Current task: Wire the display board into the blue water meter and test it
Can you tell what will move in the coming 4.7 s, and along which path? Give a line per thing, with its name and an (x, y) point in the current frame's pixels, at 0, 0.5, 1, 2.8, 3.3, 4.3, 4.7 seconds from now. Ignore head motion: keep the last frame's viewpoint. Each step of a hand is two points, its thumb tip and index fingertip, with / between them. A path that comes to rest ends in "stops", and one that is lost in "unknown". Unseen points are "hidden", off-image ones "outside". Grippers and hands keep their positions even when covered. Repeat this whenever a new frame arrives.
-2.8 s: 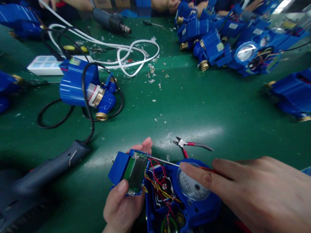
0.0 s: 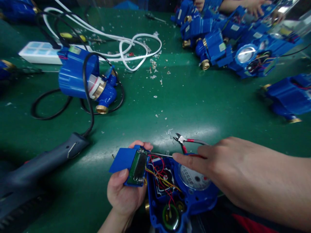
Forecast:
LCD display board in blue holder: (131, 166) (132, 166) (132, 166) (136, 163) (135, 164) (137, 162) (134, 164)
orange-handled screwdriver: (179, 157) (179, 155) (178, 154) (181, 154) (180, 154) (167, 132) (125, 166)
left hand: (124, 168)/(139, 144) (125, 166)/(140, 144) (125, 166)/(140, 144) (118, 160)/(139, 142) (117, 161)/(138, 143) (118, 156)/(141, 140) (121, 155)/(133, 142)
right hand: (203, 170)/(182, 163) (203, 164)/(176, 156) (205, 160)/(177, 154) (209, 163)/(178, 154) (202, 158)/(177, 152) (180, 145)/(177, 144) (154, 151)/(149, 153)

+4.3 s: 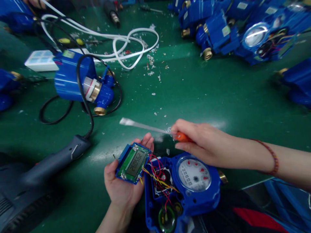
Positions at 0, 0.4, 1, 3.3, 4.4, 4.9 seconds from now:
LCD display board in blue holder: (133, 163) (132, 164) (133, 163) (123, 169) stops
orange-handled screwdriver: (163, 131) (120, 167) (140, 115) (179, 158) (176, 158) (174, 157)
left hand: (114, 157)/(137, 141) (118, 156)/(131, 142) (119, 156)/(135, 146) (115, 174)/(132, 147) (123, 178)/(133, 149) (125, 177)/(134, 149)
right hand: (176, 144)/(174, 143) (150, 151)/(146, 154) (149, 131)/(156, 133) (216, 169)/(190, 171) (214, 168)/(177, 159) (204, 163)/(175, 159)

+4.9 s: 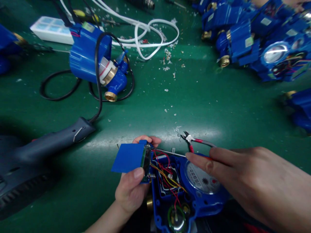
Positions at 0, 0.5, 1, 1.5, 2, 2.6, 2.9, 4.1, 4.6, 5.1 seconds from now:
LCD display board in blue holder: (135, 161) (135, 162) (135, 162) (135, 162) (135, 162) (135, 162) (135, 161) (143, 160) (145, 163) (141, 161)
orange-handled screwdriver: (188, 157) (187, 156) (187, 155) (187, 154) (187, 152) (186, 151) (186, 154) (203, 166) (194, 162) (189, 156)
left hand: (139, 169)/(146, 141) (140, 170)/(147, 142) (141, 169)/(146, 140) (143, 170)/(147, 141) (142, 171)/(146, 142) (144, 170)/(146, 142) (144, 170)/(146, 141) (121, 159)/(148, 131) (134, 178)/(152, 141) (135, 179)/(149, 141)
right hand: (221, 167)/(188, 159) (217, 162)/(188, 159) (216, 161)/(188, 153) (214, 162)/(186, 152) (213, 159)/(188, 151) (215, 159)/(188, 150) (203, 161)/(185, 163) (236, 182)/(211, 174) (224, 173)/(194, 166) (208, 164)/(187, 161)

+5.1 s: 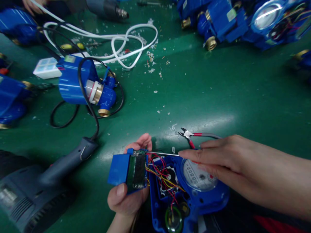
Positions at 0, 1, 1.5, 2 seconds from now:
right hand: (201, 160)/(181, 160) (204, 152)/(180, 149) (194, 160)/(184, 171) (202, 153)/(180, 148)

